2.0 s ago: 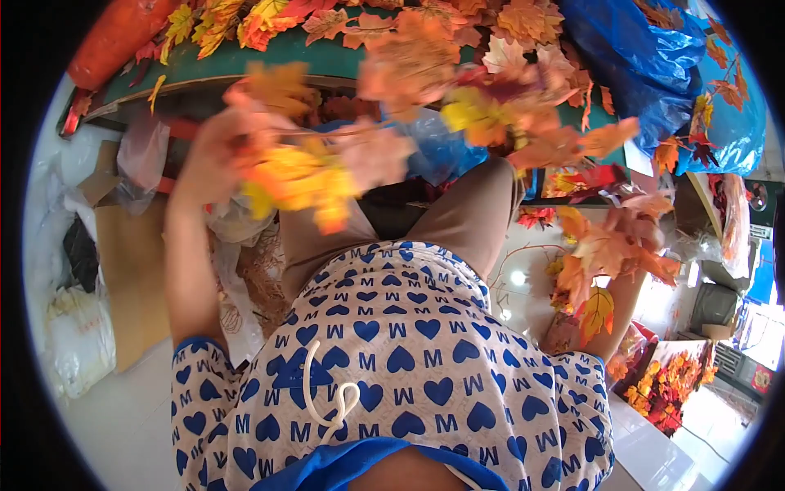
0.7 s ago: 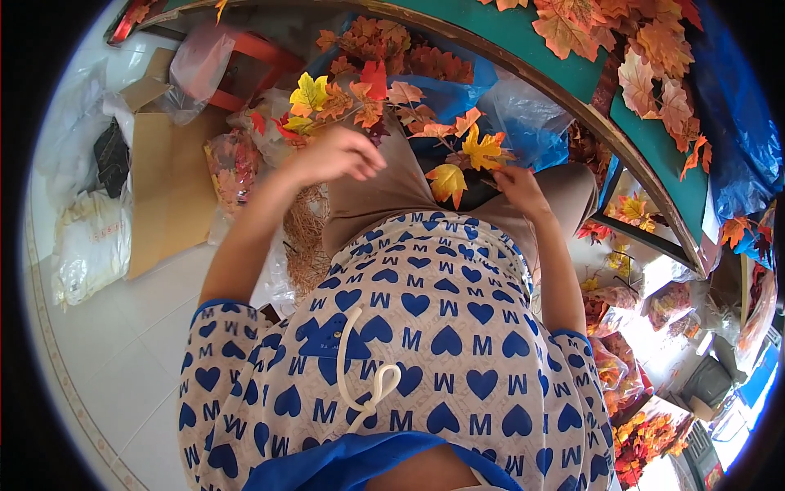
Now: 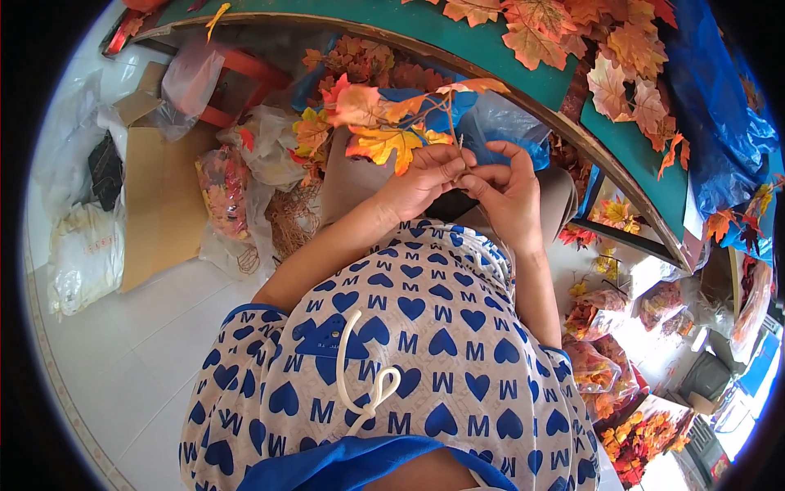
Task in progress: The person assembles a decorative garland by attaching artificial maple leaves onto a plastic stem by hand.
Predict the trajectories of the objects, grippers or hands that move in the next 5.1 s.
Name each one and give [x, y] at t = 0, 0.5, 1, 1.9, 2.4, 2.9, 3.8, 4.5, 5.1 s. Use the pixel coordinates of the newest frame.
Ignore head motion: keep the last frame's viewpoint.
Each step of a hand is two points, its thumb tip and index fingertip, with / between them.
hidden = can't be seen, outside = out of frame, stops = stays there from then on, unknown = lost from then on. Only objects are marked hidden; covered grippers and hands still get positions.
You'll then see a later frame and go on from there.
maple leaf garland on brown stem: [386, 129] [367, 103] [318, 91] [399, 118] [421, 125] [344, 103] [298, 73] [271, 80] [297, 74]
left hand: [457, 158]/[469, 158] [433, 120]/[449, 104] [407, 82]/[414, 76] [495, 140]/[501, 146] [455, 147]/[463, 146] [349, 105]/[364, 100] [272, 25]/[283, 23] [304, 76]/[312, 62] [353, 79]/[359, 53]
right hand: [469, 179]/[486, 151] [485, 181]/[479, 175] [443, 145]/[437, 136] [581, 225]/[584, 214] [484, 335]/[483, 327] [478, 361]/[474, 350] [487, 260]/[481, 245] [575, 197]/[568, 180] outside

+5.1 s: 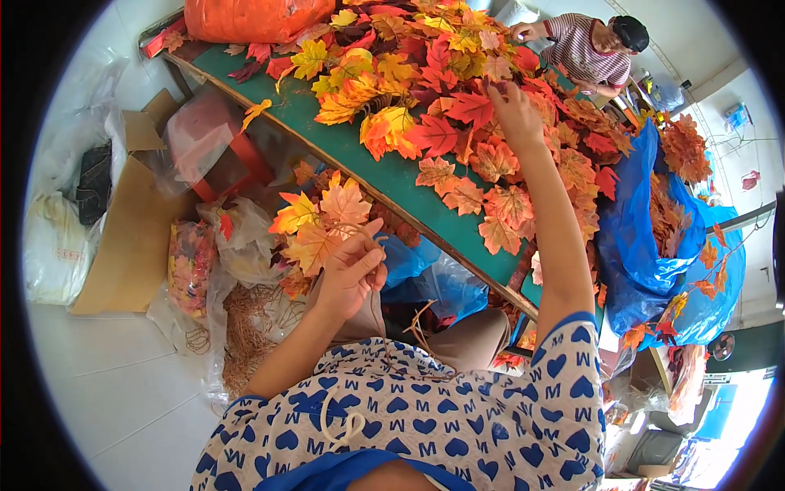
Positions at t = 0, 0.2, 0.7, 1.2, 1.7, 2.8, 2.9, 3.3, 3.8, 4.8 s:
maple leaf garland on brown stem: [329, 227] [322, 230] [361, 245] [362, 264] [361, 263] [369, 261] [372, 260] [368, 260] [348, 270] [336, 262]
red and purple leaf sprig: [472, 108] [486, 101] [475, 244] [464, 287] [464, 288] [453, 278] [455, 279] [451, 282] [439, 270] [413, 226]
left hand: [375, 251]/[378, 223] [371, 257]/[373, 229] [432, 276]/[427, 231] [436, 294]/[430, 245] [437, 295]/[432, 247] [422, 288]/[417, 290] [421, 289]/[416, 291] [422, 285]/[425, 264] [408, 306]/[410, 305] [397, 280]/[404, 262]
right hand: [509, 108]/[499, 92] [515, 104]/[516, 103] [470, 246]/[470, 239] [462, 279]/[442, 288] [459, 281]/[441, 286] [433, 289]/[427, 293] [433, 290]/[425, 294] [426, 290]/[422, 300] [410, 283]/[412, 285] [497, 203]/[498, 199]

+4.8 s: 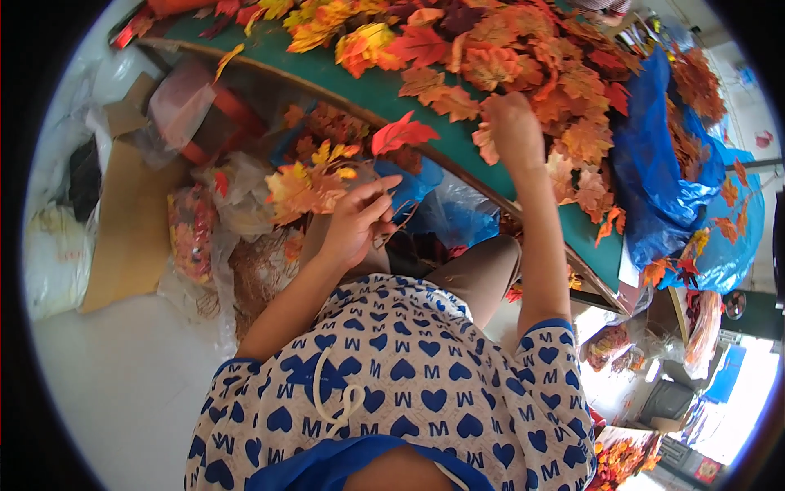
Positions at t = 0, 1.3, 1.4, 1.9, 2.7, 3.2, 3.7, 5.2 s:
maple leaf garland on brown stem: [319, 187] [336, 186] [336, 186] [339, 185] [338, 185] [336, 184] [356, 165] [341, 189]
red and purple leaf sprig: [400, 137] hidden hidden [414, 117] [422, 113] [419, 111] [367, 141] [347, 209]
orange two-leaf sprig: [478, 123] [444, 137] [444, 137] [451, 147] [452, 154] [450, 156] [396, 138] [371, 171]
pale orange two-leaf sprig: [574, 184] [574, 184] [574, 184] [574, 184] [574, 184] [574, 184] [574, 184] [438, 179]
left hand: [388, 199]/[396, 180] [436, 176]/[430, 151] [437, 176]/[430, 151] [424, 177]/[420, 146] [425, 179]/[424, 150] [419, 179]/[418, 153] [393, 185]/[413, 195] [429, 212]/[426, 204]
right hand: [495, 111]/[496, 108] [453, 165]/[439, 166] [453, 165]/[440, 168] [436, 173]/[428, 183] [435, 176]/[434, 173] [432, 189]/[424, 187] [459, 209]/[449, 203] [448, 195]/[434, 200]

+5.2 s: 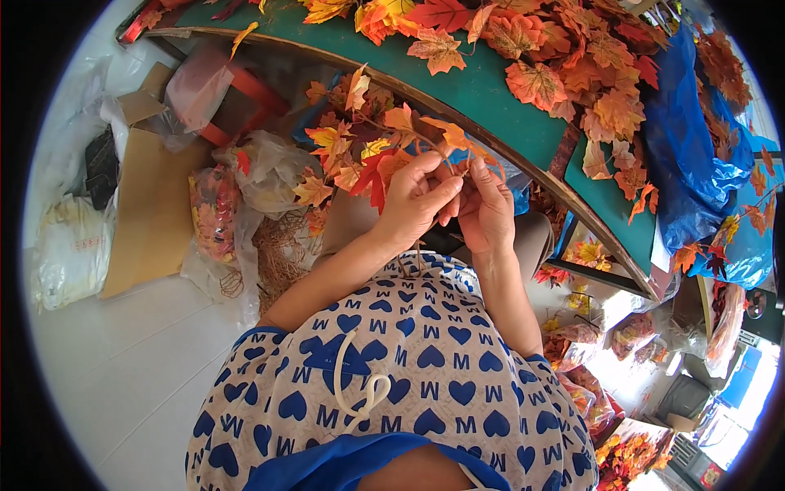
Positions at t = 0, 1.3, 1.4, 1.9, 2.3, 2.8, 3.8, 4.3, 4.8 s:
maple leaf garland on brown stem: [365, 153] [369, 155] [369, 155] [366, 154] [366, 152] [337, 136] [334, 153] [337, 154] [349, 156]
red and purple leaf sprig: [372, 174] [375, 176] [375, 176] [373, 176] [371, 170] [334, 160] hidden hidden hidden
pale orange two-leaf sprig: [469, 145] [475, 148] [475, 148] [474, 144] [477, 154] [411, 98] [363, 112] [367, 118] [391, 116]
orange veined two-leaf sprig: [449, 43] [449, 43] [449, 43] [449, 43] [449, 43] [449, 43] [449, 43] [447, 48] [482, 113]
left hand: [459, 178]/[457, 170] [464, 180]/[461, 145] [464, 180]/[461, 144] [461, 176]/[459, 144] [454, 172]/[461, 142] [407, 118]/[408, 100] [414, 156]/[416, 149] [416, 178]/[425, 139] [461, 167]/[453, 130]
right hand: [480, 162]/[465, 167] [485, 162]/[463, 169] [485, 162]/[464, 169] [478, 163]/[459, 171] [465, 169]/[459, 169] [422, 196]/[420, 171] [486, 109]/[484, 104] [464, 53]/[473, 52] [489, 142]/[490, 144]

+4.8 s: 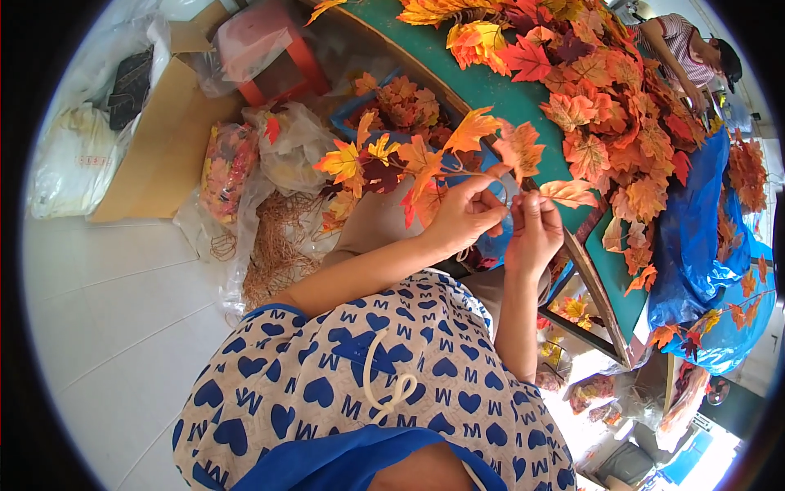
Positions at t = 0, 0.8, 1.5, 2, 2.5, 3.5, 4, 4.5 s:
maple leaf garland on brown stem: [405, 166] [420, 190] [421, 196] [426, 200] [421, 220] [405, 168] [386, 152] [388, 156]
pale orange two-leaf sprig: [454, 141] [484, 191] [504, 217] [503, 219] [480, 251] hidden hidden hidden
orange veined two-leaf sprig: [540, 169] [655, 189] [643, 185] [615, 172] [603, 188] hidden hidden hidden
orange-red ruffled leaf sprig: [586, 157] [586, 157] [586, 157] [586, 157] [586, 157] [569, 148] [578, 160] [585, 171]
red maple leaf sprig: [526, 59] [526, 59] [526, 59] [526, 59] [526, 59] [526, 59] [526, 59] [543, 104]
left hand: [506, 211]/[508, 174] [501, 241]/[524, 211] [503, 250]/[519, 240] [506, 259]/[528, 247] [485, 288]/[516, 279] [472, 188]/[482, 182] [440, 175]/[453, 173] [438, 183]/[448, 183]
right hand: [536, 195]/[535, 197] [638, 184]/[638, 179] [622, 184]/[624, 180] [606, 184]/[606, 178] [466, 215]/[459, 206] [589, 145]/[584, 137] [532, 37]/[538, 37] [541, 57]/[548, 67]

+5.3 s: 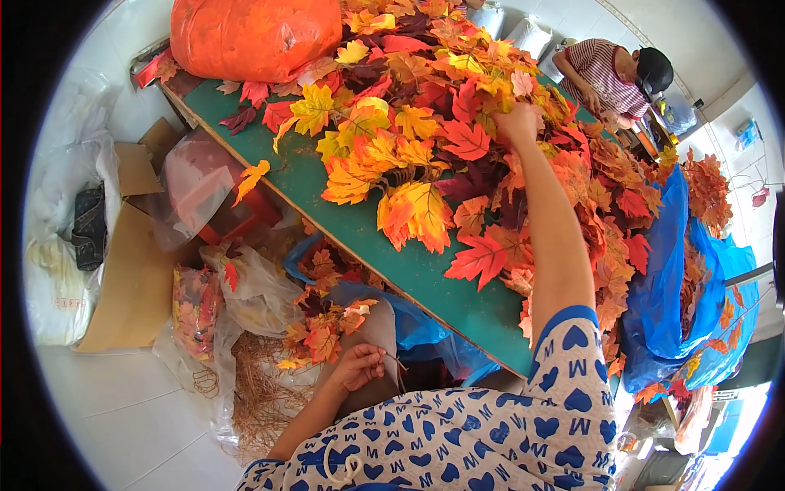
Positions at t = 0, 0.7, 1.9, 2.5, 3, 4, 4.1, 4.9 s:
maple leaf garland on brown stem: [325, 331] [341, 343] [394, 384] [392, 385] [396, 382] [380, 366] [372, 360] [350, 373]
yellow two-leaf sprig: [500, 104] [590, 263] [489, 361] [484, 360] [485, 366] [479, 361] [466, 345] [397, 352]
cluster of yellow maple leaves: [493, 88] [572, 203] [580, 225] stops
left hand: [374, 354]/[380, 351] [383, 359]/[389, 357] [472, 403]/[471, 366] [471, 401]/[470, 366] [461, 401]/[467, 369] [446, 380]/[447, 353] [443, 372]/[439, 340] [431, 390]/[443, 388]
right hand: [493, 113]/[512, 114] [601, 266]/[607, 257] [495, 388]/[482, 383] [490, 386]/[476, 383] [472, 392]/[468, 391] [451, 386]/[445, 378] [443, 394]/[438, 381] [434, 412]/[439, 392]

